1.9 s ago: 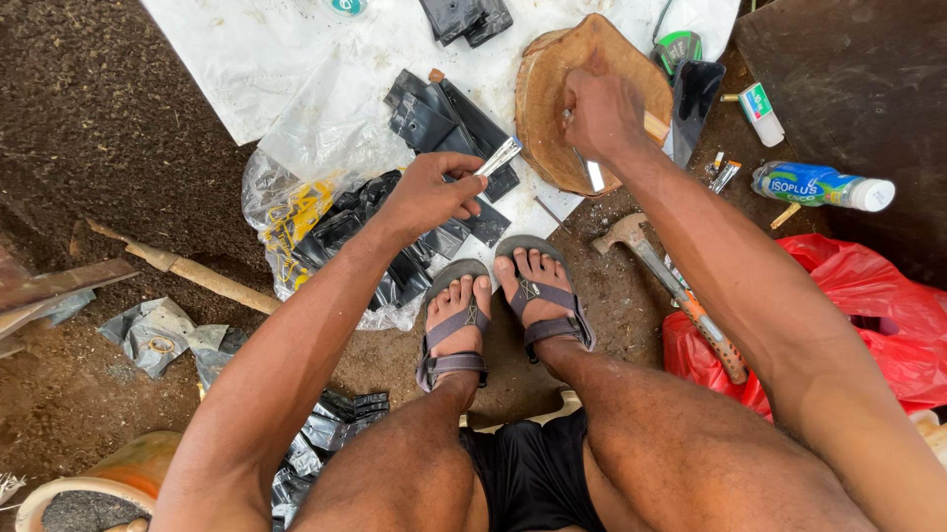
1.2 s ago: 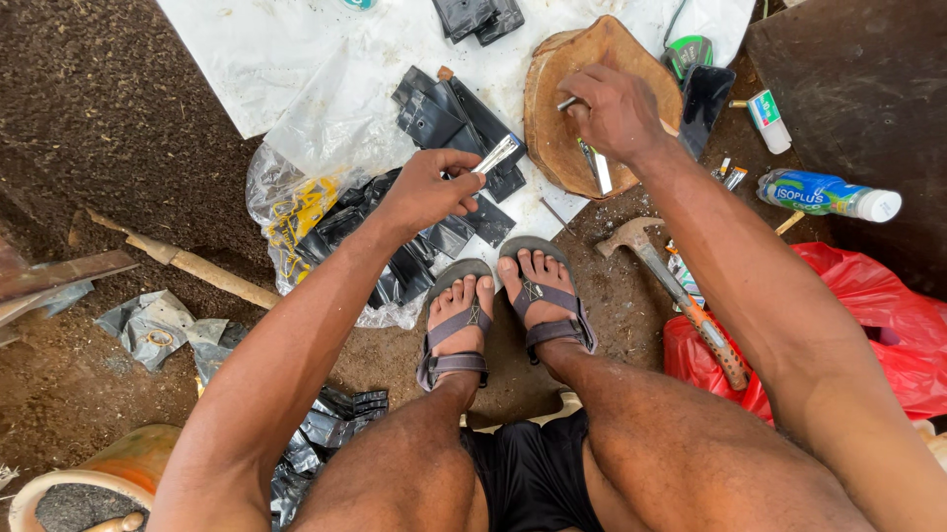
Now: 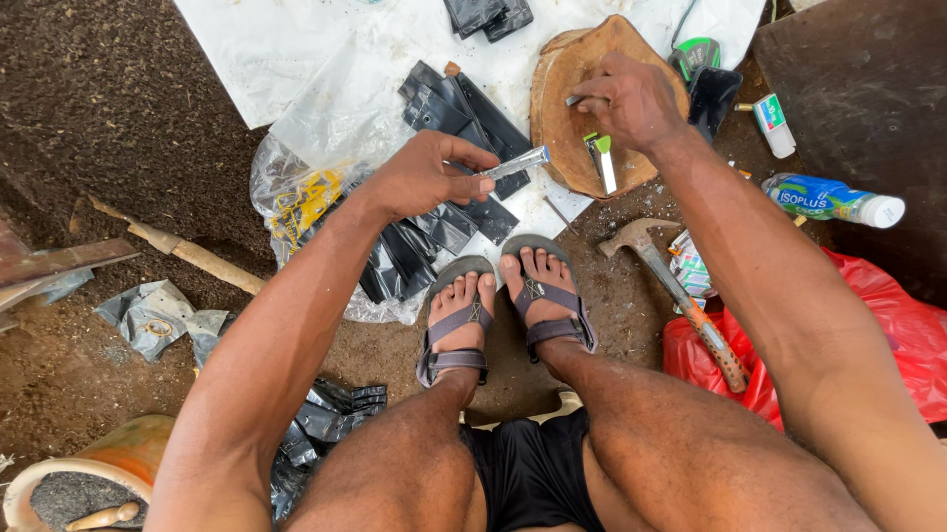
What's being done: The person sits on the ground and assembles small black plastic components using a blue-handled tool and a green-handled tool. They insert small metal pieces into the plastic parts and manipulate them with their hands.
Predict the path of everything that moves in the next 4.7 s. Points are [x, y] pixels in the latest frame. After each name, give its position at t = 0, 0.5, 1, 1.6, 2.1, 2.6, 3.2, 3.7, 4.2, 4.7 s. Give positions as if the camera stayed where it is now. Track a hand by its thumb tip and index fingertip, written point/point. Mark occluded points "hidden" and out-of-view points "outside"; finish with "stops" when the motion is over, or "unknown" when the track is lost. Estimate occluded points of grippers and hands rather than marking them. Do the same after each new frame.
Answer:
blue-tipped metal stapler: [515, 164] [511, 167] [498, 169] [495, 173] [503, 182] [498, 181] [496, 152] [505, 151] [600, 88] [572, 101]
left hand: [490, 186]/[492, 163] [489, 187]/[491, 166] [488, 181]/[488, 166] [491, 182]/[491, 166] [489, 194]/[468, 187] [490, 197]/[470, 168] [474, 167]/[479, 164] [500, 158]/[494, 154] [511, 174]/[508, 166] [507, 184]/[505, 180]
right hand: [583, 109]/[578, 94] [580, 102]/[583, 95] [522, 176]/[524, 164] [513, 179]/[511, 168] [512, 191]/[508, 170] [514, 185]/[507, 171] [517, 175]/[515, 123] [499, 212]/[521, 201] [581, 137]/[596, 143] [551, 128]/[573, 120]

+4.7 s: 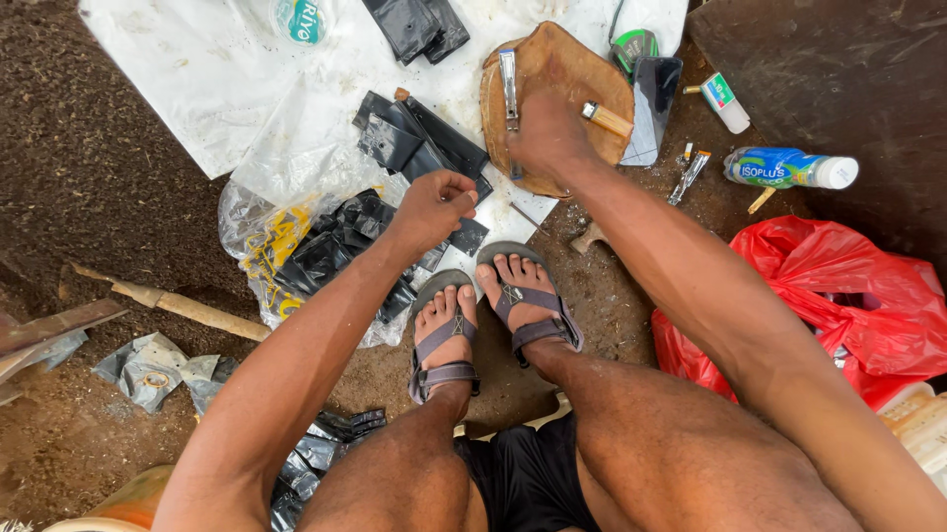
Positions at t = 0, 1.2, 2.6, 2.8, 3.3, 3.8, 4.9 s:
green-tipped metal stapler: hidden [502, 179] [506, 215] [504, 214] [513, 202] [485, 202] [475, 186]
strip of staples: [548, 102] [548, 102] [548, 102] [548, 102] [548, 102] [548, 102] [562, 154]
left hand: [474, 195]/[472, 192] [496, 185]/[494, 170] [501, 213]/[494, 226] [490, 217]/[498, 216] [494, 216]/[496, 205] [491, 229]/[484, 198] [475, 213]/[465, 187]
right hand: [509, 135]/[530, 125] [514, 190]/[517, 178] [510, 224]/[505, 211] [516, 220]/[512, 210] [535, 201]/[532, 188] [551, 140]/[549, 126] [567, 158]/[568, 147]

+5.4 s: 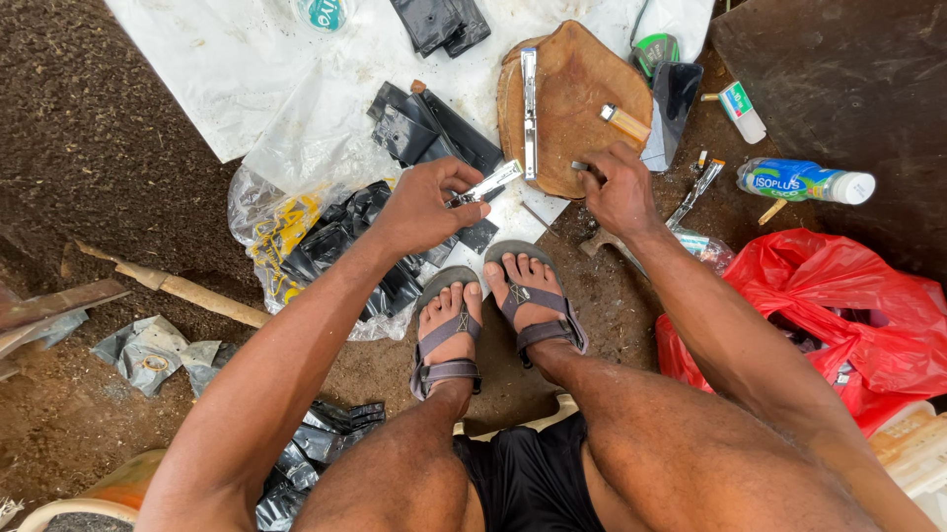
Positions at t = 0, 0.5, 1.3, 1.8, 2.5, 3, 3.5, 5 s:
green-tipped metal stapler: [490, 183] [488, 194] [478, 209] [475, 211] [486, 209] [497, 199] [491, 205] [494, 174]
left hand: [485, 210]/[477, 184] [478, 215]/[470, 194] [479, 222]/[473, 205] [479, 225]/[474, 207] [477, 219]/[473, 211] [474, 210]/[467, 203] [469, 214]/[463, 206] [485, 207]/[478, 182]
right hand: [584, 175]/[582, 159] [584, 175]/[589, 165] [502, 220]/[503, 205] [500, 222]/[501, 207] [493, 224]/[488, 205] [496, 218]/[495, 174] [499, 230]/[489, 171] [497, 192]/[497, 192]

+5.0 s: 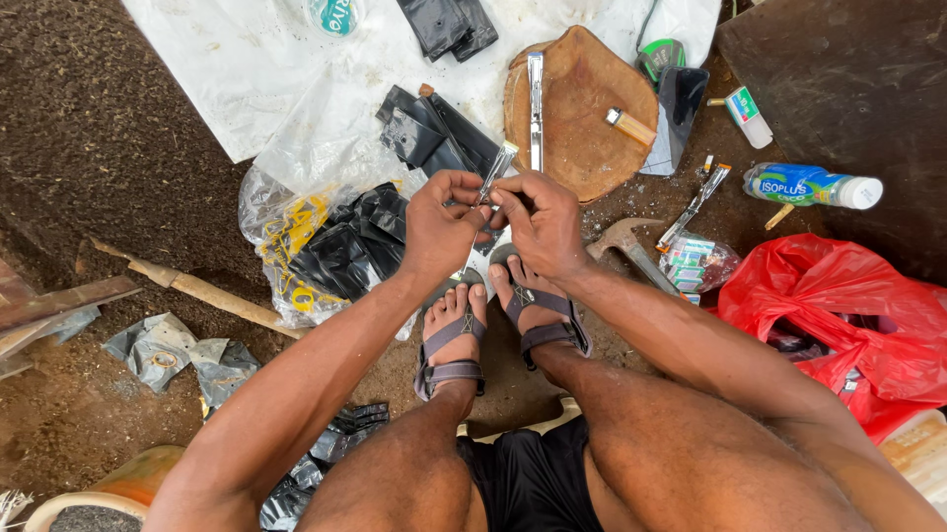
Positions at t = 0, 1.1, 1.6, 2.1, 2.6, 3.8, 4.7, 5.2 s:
green-tipped metal stapler: [496, 176] [493, 226] [489, 213] [535, 220] [517, 202] [526, 166] [541, 156] [534, 176]
folded black plastic bag: hidden hidden hidden hidden [422, 152] [453, 159] [456, 156] [444, 168]
left hand: [487, 208]/[480, 184] [499, 228]/[495, 199] [486, 217]/[477, 210] [488, 244]/[484, 225] [437, 174]/[412, 177] [451, 177]/[432, 174] [464, 175]/[472, 149] [459, 186]/[474, 173]
right hand: [499, 194]/[499, 194] [505, 202]/[510, 169] [501, 245]/[499, 196] [520, 232]/[527, 223] [505, 224]/[508, 217] [498, 170]/[502, 165] [504, 176]/[511, 157] [496, 200]/[516, 189]

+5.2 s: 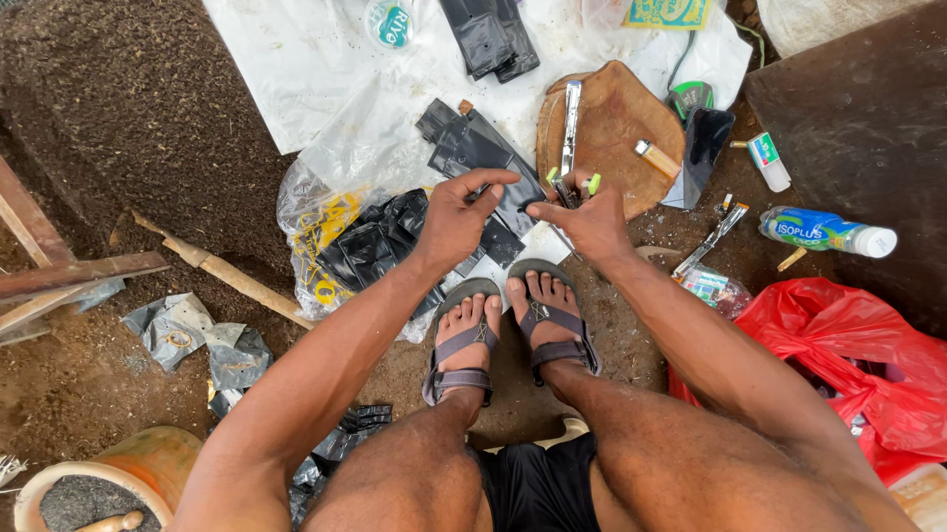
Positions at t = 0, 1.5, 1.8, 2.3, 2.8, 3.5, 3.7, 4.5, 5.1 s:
green-tipped metal stapler: [571, 189] [585, 182] [603, 168] [586, 179] [585, 181] [555, 204] [553, 212] [552, 227] [553, 220]
folded black plastic bag: [488, 171] [491, 153] [500, 155] [494, 148] [484, 151] [468, 141] [471, 142] [477, 159] [486, 156]
left hand: [500, 191]/[515, 180] [512, 181]/[517, 165] [511, 186]/[523, 161] [509, 200]/[520, 172] [497, 183]/[517, 156] [492, 171]/[493, 139] [493, 181]/[494, 144] [499, 202]/[500, 164] [507, 201]/[508, 162]
right hand: [532, 208]/[552, 200] [549, 189]/[548, 188] [570, 171]/[567, 166] [561, 173]/[570, 179] [550, 185]/[554, 191] [551, 212]/[556, 203] [544, 221]/[550, 211] [530, 232]/[546, 223] [535, 222]/[548, 211]

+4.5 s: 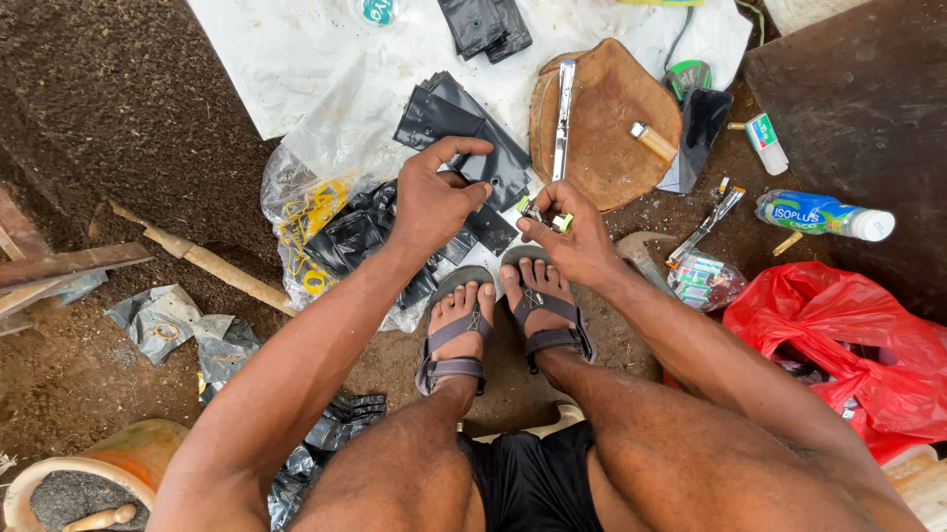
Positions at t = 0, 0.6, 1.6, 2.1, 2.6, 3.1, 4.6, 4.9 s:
green-tipped metal stapler: [543, 216] [543, 209] [539, 208] [541, 211] [542, 201] [551, 182] [561, 181] [554, 201]
folded black plastic bag: [463, 146] [473, 143] [466, 145] [474, 146] [476, 137] [468, 131] [457, 115] [468, 142]
left hand: [487, 191]/[487, 151] [495, 190]/[496, 149] [493, 190]/[490, 144] [496, 196]/[499, 154] [508, 191]/[500, 140] [495, 170]/[470, 109] [491, 171]/[485, 112] [493, 193]/[489, 143]
right hand: [521, 221]/[536, 211] [525, 211]/[539, 200] [520, 220]/[537, 205] [520, 217]/[540, 207] [519, 205]/[541, 198] [524, 190]/[549, 184] [538, 190]/[555, 178] [533, 208]/[552, 197]

